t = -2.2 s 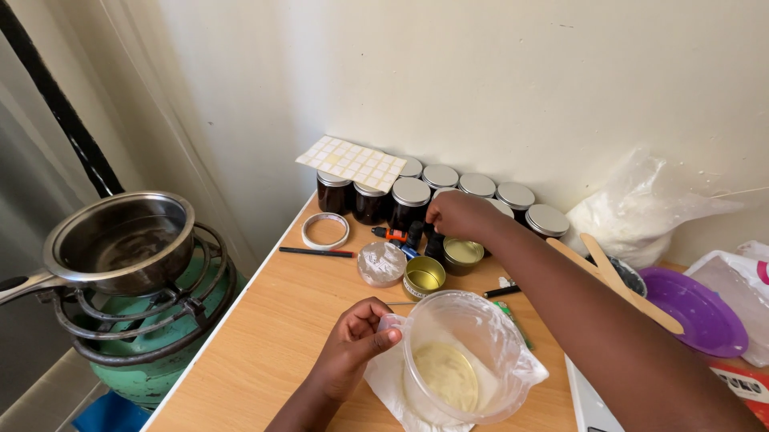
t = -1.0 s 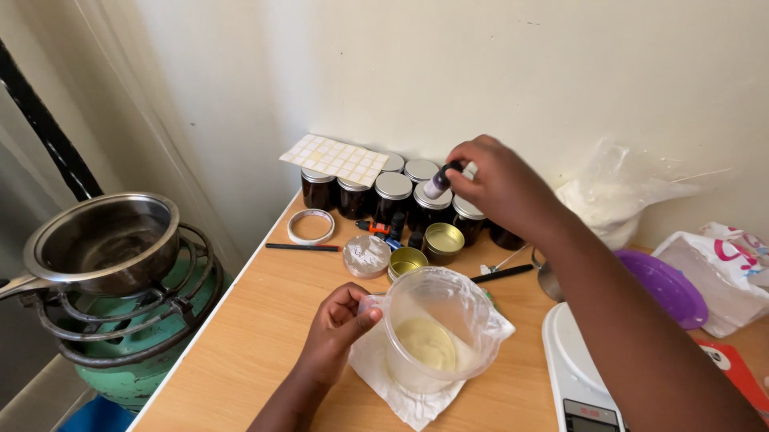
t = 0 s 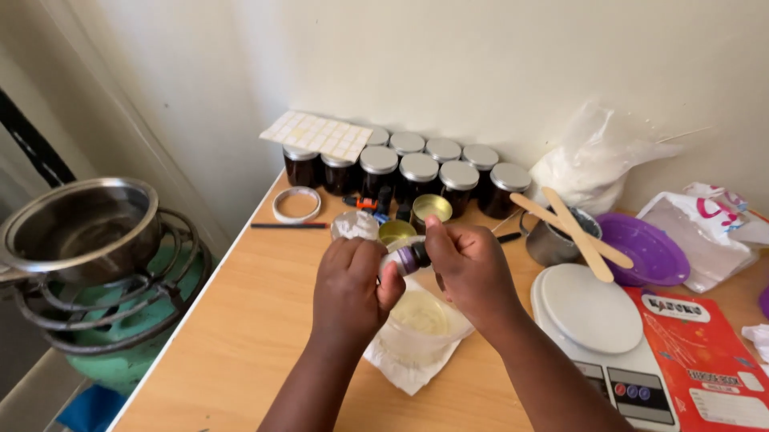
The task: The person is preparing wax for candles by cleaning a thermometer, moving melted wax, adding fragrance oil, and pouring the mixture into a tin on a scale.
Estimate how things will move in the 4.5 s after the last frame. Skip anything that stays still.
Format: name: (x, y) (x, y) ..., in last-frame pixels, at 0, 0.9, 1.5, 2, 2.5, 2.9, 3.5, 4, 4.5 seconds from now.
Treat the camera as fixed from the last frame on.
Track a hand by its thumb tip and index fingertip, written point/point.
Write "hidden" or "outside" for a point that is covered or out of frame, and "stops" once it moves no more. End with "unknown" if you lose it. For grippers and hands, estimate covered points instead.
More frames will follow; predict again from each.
purple-label fragrance oil bottle: (406, 258) (399, 256) (399, 244) (395, 240) (395, 240) (389, 236) (389, 242) stops
black bottle cap: (423, 253) (418, 251) (425, 235) (430, 233) (435, 231) (436, 224) (454, 211) stops
left hand: (395, 262)/(386, 256) (372, 242)/(368, 288) (388, 246)/(392, 242) (395, 252)/(390, 228) (389, 248)/(388, 228) (381, 243)/(380, 224) (381, 248)/(379, 226) (387, 252)/(385, 225) (387, 253)/(386, 225)
right hand: (430, 220)/(438, 276) (424, 246)/(421, 252) (443, 231)/(430, 231) (446, 239)/(442, 214) (445, 245)/(441, 225) (445, 241)/(441, 205) (466, 225)/(457, 198) stops

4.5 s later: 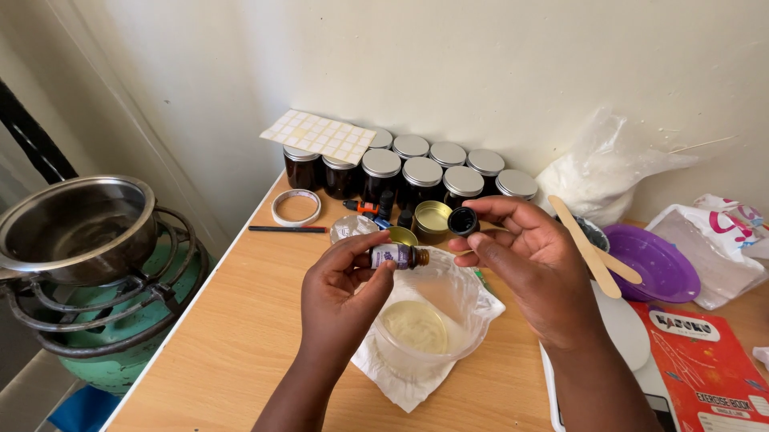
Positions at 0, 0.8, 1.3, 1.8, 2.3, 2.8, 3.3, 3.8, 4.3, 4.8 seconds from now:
purple-label fragrance oil bottle: (395, 257) (398, 263) stops
left hand: (389, 264)/(388, 235) (390, 270)/(395, 241) (390, 271)/(396, 237) (389, 274)/(397, 240) (390, 277)/(398, 240) (390, 278)/(400, 241) (390, 279)/(400, 243) (390, 280)/(401, 244) (391, 282)/(404, 248) (388, 277)/(397, 242)

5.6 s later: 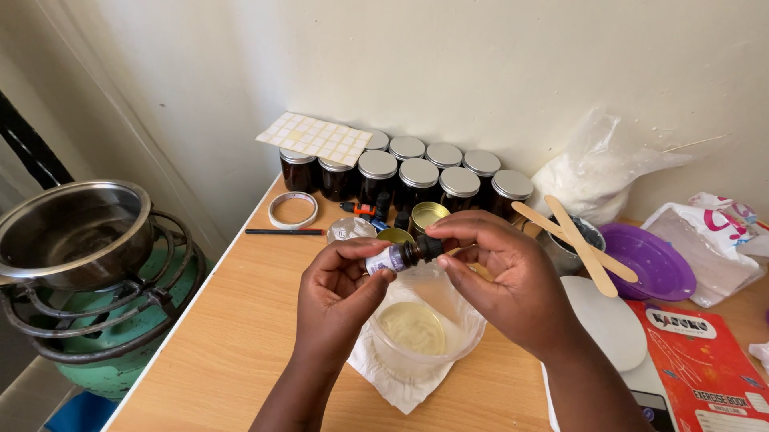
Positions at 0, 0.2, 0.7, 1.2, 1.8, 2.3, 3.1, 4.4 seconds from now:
purple-label fragrance oil bottle: (392, 258) (392, 262) (398, 268) (394, 268) (409, 279) (397, 267) (422, 291) (422, 298)
black bottle cap: (430, 246) (426, 251) (435, 261) (430, 260) (435, 268) (425, 250) (416, 253) (417, 256)
left hand: (390, 274)/(381, 252) (393, 276)/(382, 256) (397, 282)/(387, 261) (395, 281)/(385, 261) (416, 298)/(403, 277) (402, 284)/(391, 264) (430, 313)/(404, 240) (435, 314)/(402, 238)
right hand: (440, 261)/(429, 234) (438, 261)/(431, 237) (435, 283)/(427, 245) (444, 266)/(448, 276) (442, 252)/(459, 280) (447, 247)/(428, 252) (434, 317)/(414, 234) (436, 326)/(417, 236)

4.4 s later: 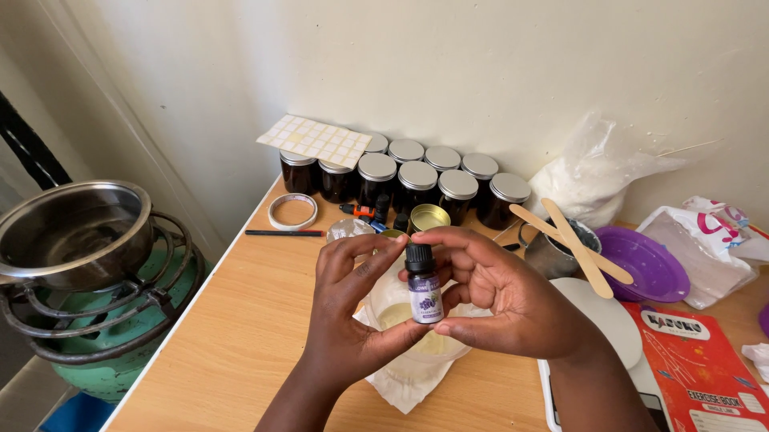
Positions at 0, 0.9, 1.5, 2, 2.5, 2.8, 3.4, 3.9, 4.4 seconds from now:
purple-label fragrance oil bottle: (424, 298) (430, 300) (435, 302) (429, 298) (427, 302) (421, 295) (421, 296) (419, 289) (401, 211)
black bottle cap: (419, 257) (425, 260) (430, 263) (428, 258) (424, 263) (418, 256) (421, 255) (436, 276) (427, 199)
left hand: (436, 314)/(405, 239) (432, 320)/(409, 246) (434, 320)/(411, 247) (429, 319)/(409, 245) (428, 321)/(410, 250) (426, 314)/(407, 245) (425, 315)/(408, 245) (423, 312)/(423, 255) (312, 239)/(322, 225)
right hand: (437, 326)/(419, 238) (438, 330)/(420, 243) (432, 336)/(418, 251) (433, 332)/(424, 244) (435, 332)/(420, 249) (434, 324)/(412, 240) (431, 325)/(415, 240) (426, 310)/(415, 248) (420, 218)/(419, 185)

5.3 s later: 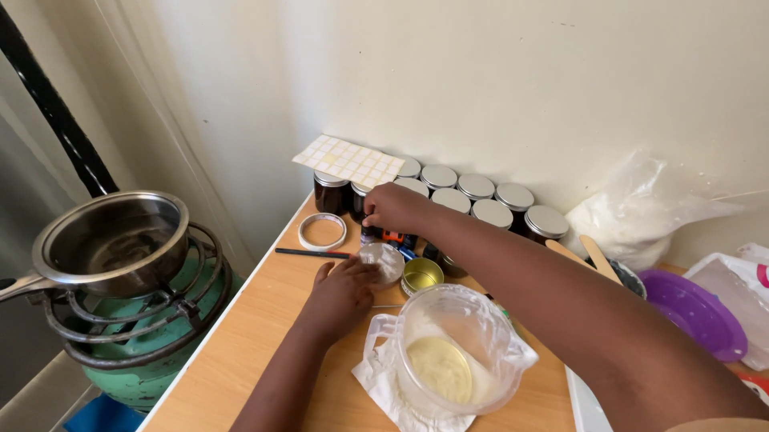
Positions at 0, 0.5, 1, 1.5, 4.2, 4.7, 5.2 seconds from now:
black bottle cap: (390, 228) (365, 226) stops
clear plastic measuring jug: (454, 353) (454, 353) (454, 353) (454, 353) (454, 353) (454, 353) (420, 325)
small orange-label bottle: (392, 236) (380, 229) (369, 222) (373, 229) (381, 232) stops
round clear plastic container: (381, 263) (357, 273) (356, 272) (358, 274) stops
left hand: (366, 292)/(378, 282) (348, 286)/(352, 296) (345, 285)/(352, 293) (345, 287)/(351, 293) outside (358, 283)/(378, 300) (328, 284)/(330, 331)
right hand: (369, 226)/(372, 222) (378, 238)/(372, 226) (379, 235)/(373, 223) (382, 227)/(385, 218) (518, 291)/(506, 288) (520, 328)/(512, 344) (532, 331)/(504, 310)

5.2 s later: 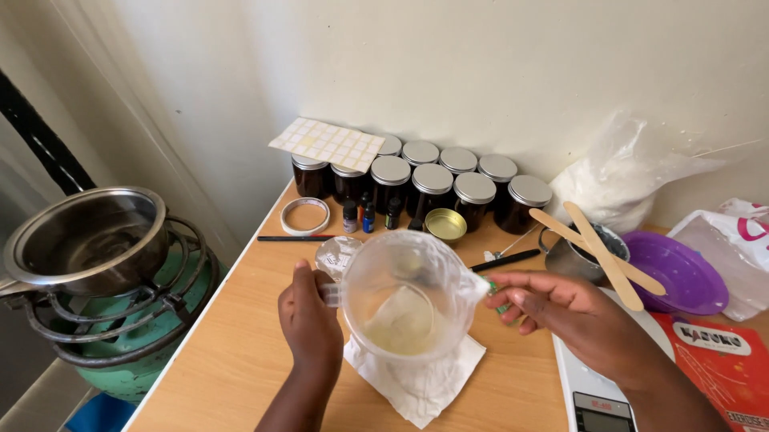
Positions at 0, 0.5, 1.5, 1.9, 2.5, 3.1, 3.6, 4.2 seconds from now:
clear plastic measuring jug: (406, 300) (396, 291) (413, 320) (447, 343) (403, 303) (361, 296) (351, 263) (435, 280)
white paper towel: (415, 372) (415, 372) (415, 372) (415, 372) (415, 372) (408, 367) (420, 355) (423, 369)
left hand: (310, 265)/(314, 312) (314, 255)/(306, 294) (330, 269)/(313, 310) (362, 273)/(349, 314) (321, 255)/(308, 295) (274, 257)/(266, 298) (274, 237)/(272, 265) (358, 227)/(336, 259)
right hand: (517, 297)/(490, 279) (528, 308)/(504, 303) (490, 338)/(484, 334) (489, 353)/(478, 347) (472, 342)/(470, 344) (396, 404)/(404, 333) (384, 426)/(386, 349) (405, 411)/(389, 366)

